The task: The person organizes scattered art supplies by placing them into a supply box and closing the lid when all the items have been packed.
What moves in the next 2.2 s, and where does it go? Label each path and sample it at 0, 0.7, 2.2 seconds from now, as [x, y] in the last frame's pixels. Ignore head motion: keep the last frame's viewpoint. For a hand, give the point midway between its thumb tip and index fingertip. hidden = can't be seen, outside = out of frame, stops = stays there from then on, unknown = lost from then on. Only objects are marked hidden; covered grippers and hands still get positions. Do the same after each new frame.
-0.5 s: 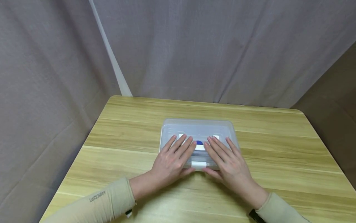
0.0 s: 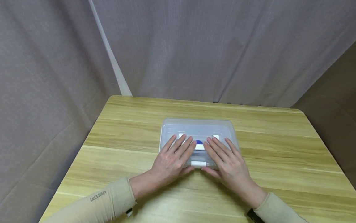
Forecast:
left hand: [201, 154] [200, 153] [184, 147]
right hand: [209, 154] [210, 154] [221, 150]

